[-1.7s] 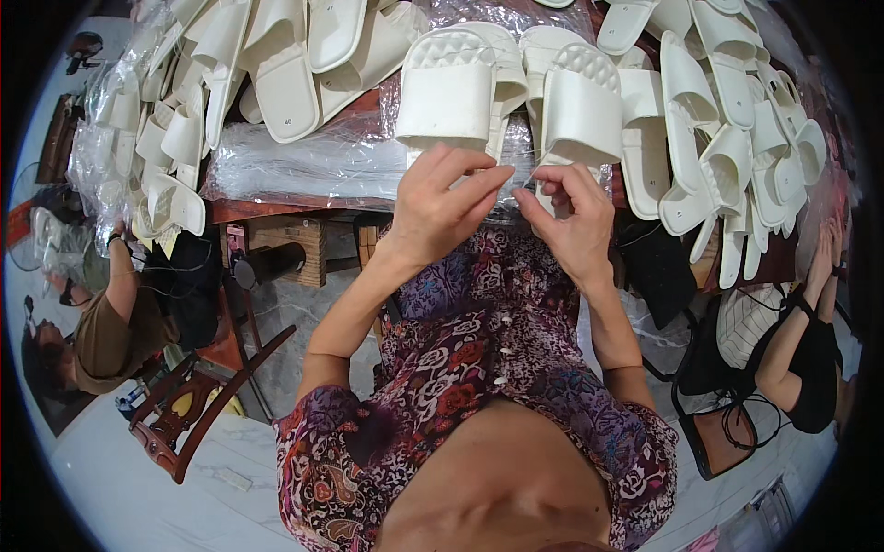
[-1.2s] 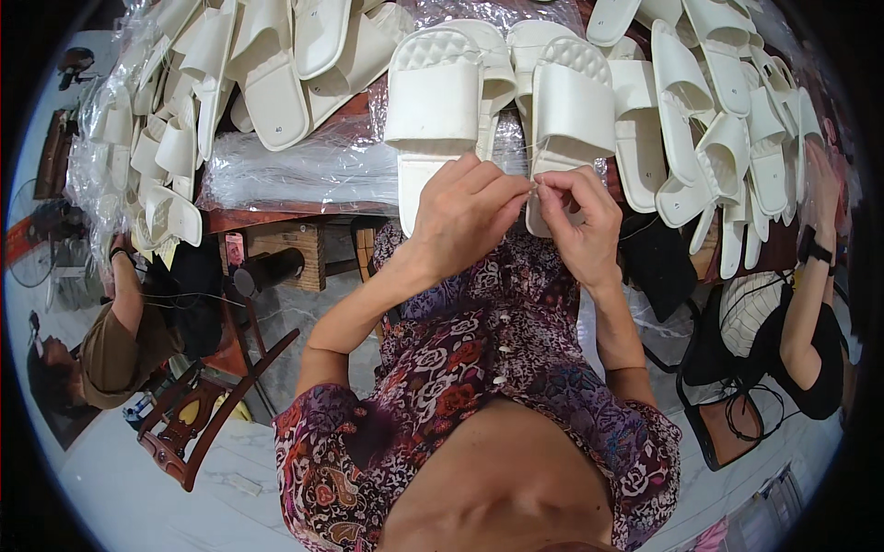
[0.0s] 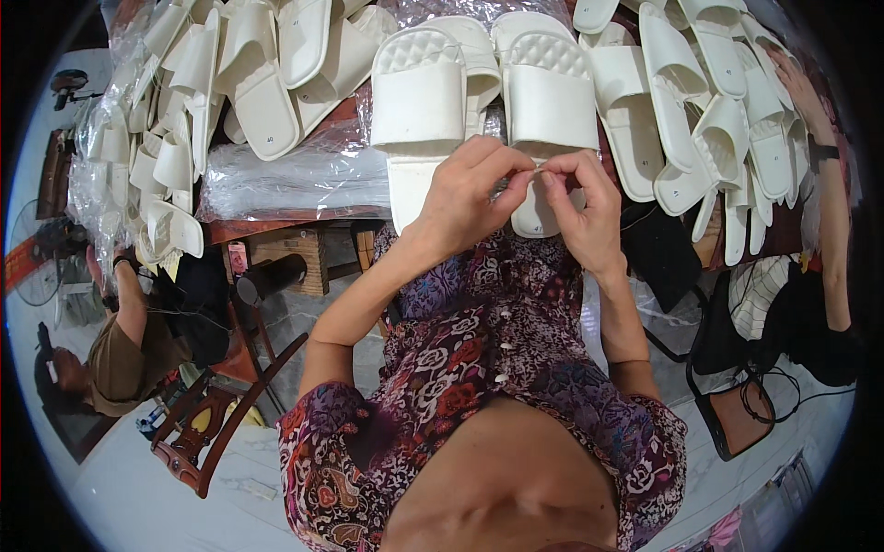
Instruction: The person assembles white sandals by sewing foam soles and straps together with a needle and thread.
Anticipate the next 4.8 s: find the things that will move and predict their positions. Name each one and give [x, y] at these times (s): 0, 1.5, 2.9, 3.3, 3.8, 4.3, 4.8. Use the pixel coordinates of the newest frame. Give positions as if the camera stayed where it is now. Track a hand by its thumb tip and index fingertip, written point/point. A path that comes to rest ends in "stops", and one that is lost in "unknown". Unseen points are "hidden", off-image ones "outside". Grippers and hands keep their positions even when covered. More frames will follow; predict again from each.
needle and thread: [537, 168] [535, 170] [531, 167] [527, 168] [531, 142] [527, 148] [529, 155]
left hand: [522, 176]/[526, 168] [520, 171]/[526, 165] [519, 181]/[524, 169] [519, 180]/[520, 170] [526, 152]/[526, 140] [521, 155]/[520, 147] [517, 158]/[520, 148]
right hand: [546, 176]/[550, 169] [541, 170]/[534, 173] [534, 173]/[534, 169] [532, 174]/[536, 168] [534, 149]/[538, 142] [530, 158]/[542, 154] [534, 158]/[533, 156]

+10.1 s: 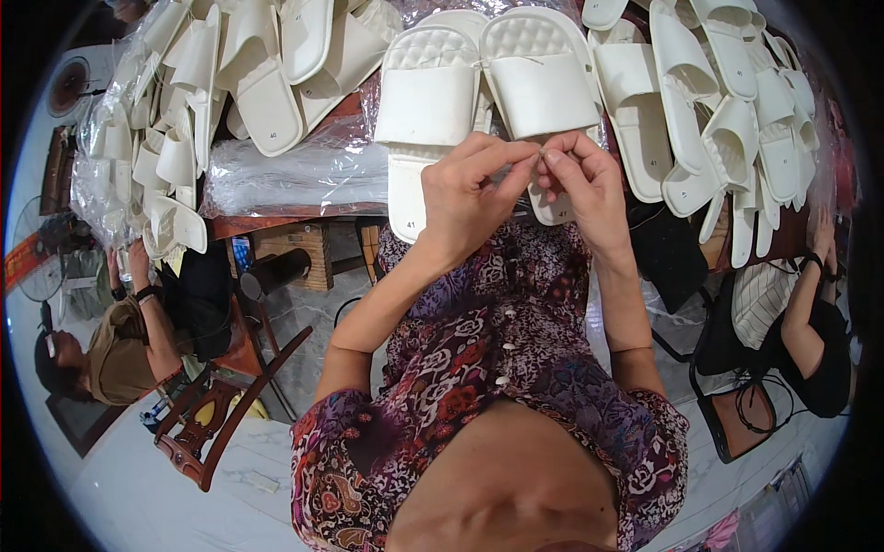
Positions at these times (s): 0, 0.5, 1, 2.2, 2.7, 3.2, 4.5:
needle and thread: [540, 152] [535, 157] [537, 166] [538, 174] [537, 162] [534, 157] [675, 271]
left hand: [524, 158]/[529, 147] [526, 163]/[524, 159] [524, 170]/[523, 167] [527, 178]/[530, 182] [532, 170]/[528, 173] [525, 167]/[524, 167] [424, 152]/[416, 104]
right hand: [548, 152]/[540, 154] [540, 161]/[538, 159] [543, 170]/[544, 162] [545, 171]/[544, 169] [542, 162]/[547, 157] [538, 164]/[536, 148] [813, 307]/[813, 296]

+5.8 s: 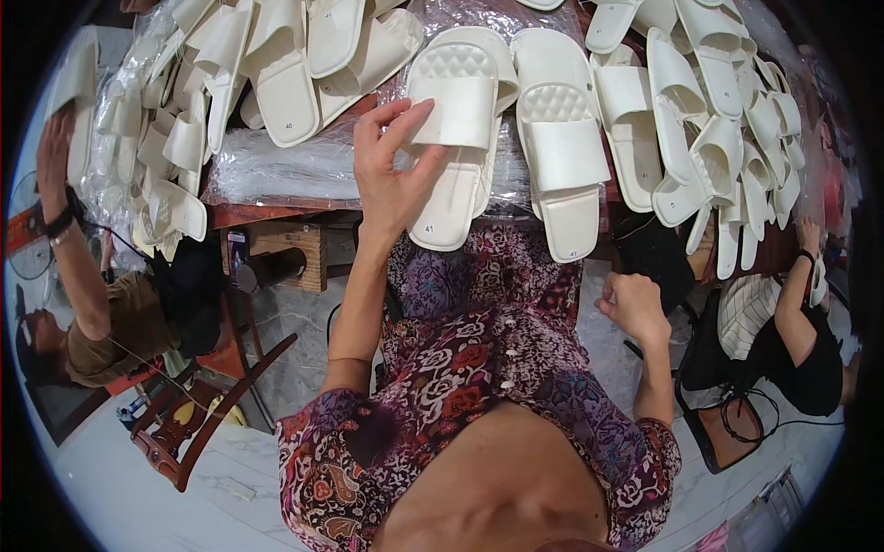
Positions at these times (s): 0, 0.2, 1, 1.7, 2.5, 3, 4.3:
white slide sandal: [450, 137] [452, 136] [446, 134] [465, 136] [473, 134] [472, 137] [472, 142]
needle and thread: [605, 286] [599, 251] [453, 176] [486, 208] [493, 208] [499, 185] [491, 192]
left hand: [439, 147]/[428, 105] [439, 148]/[429, 105] [452, 194]/[444, 163] [467, 173]/[464, 138] [502, 189]/[463, 136] [488, 186]/[460, 147] [485, 195]/[484, 191]
right hand: [600, 298]/[612, 291] [601, 264]/[610, 256] [568, 183]/[581, 137] [499, 223]/[498, 213] [502, 229]/[496, 219] [511, 193]/[506, 179] [498, 201]/[496, 186]

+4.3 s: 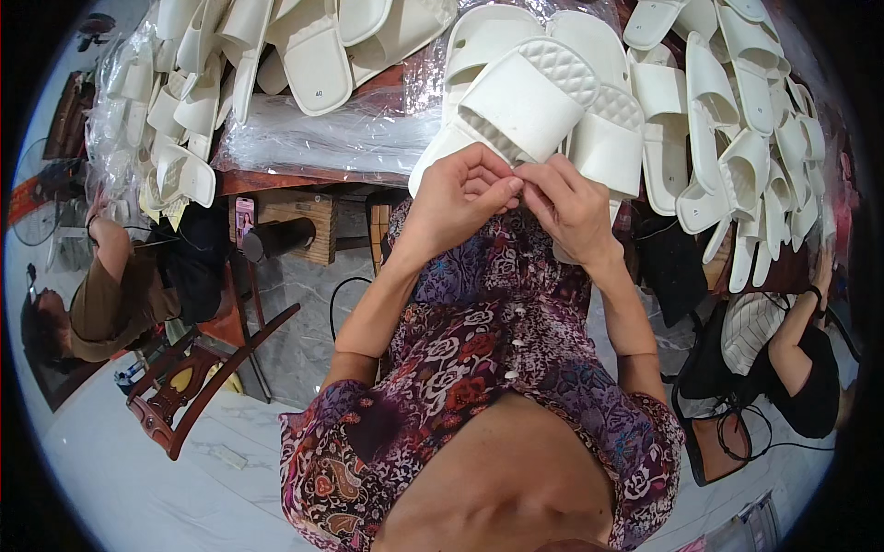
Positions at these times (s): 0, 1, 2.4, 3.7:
needle and thread: [517, 177] [507, 191] [541, 180] [535, 172]
left hand: [511, 179]/[508, 175] [491, 183]/[499, 192] [512, 183]/[513, 179] [506, 177]/[509, 170]
right hand: [523, 186]/[522, 170] [521, 192]/[523, 176] [531, 186]/[534, 172] [538, 182]/[543, 169]

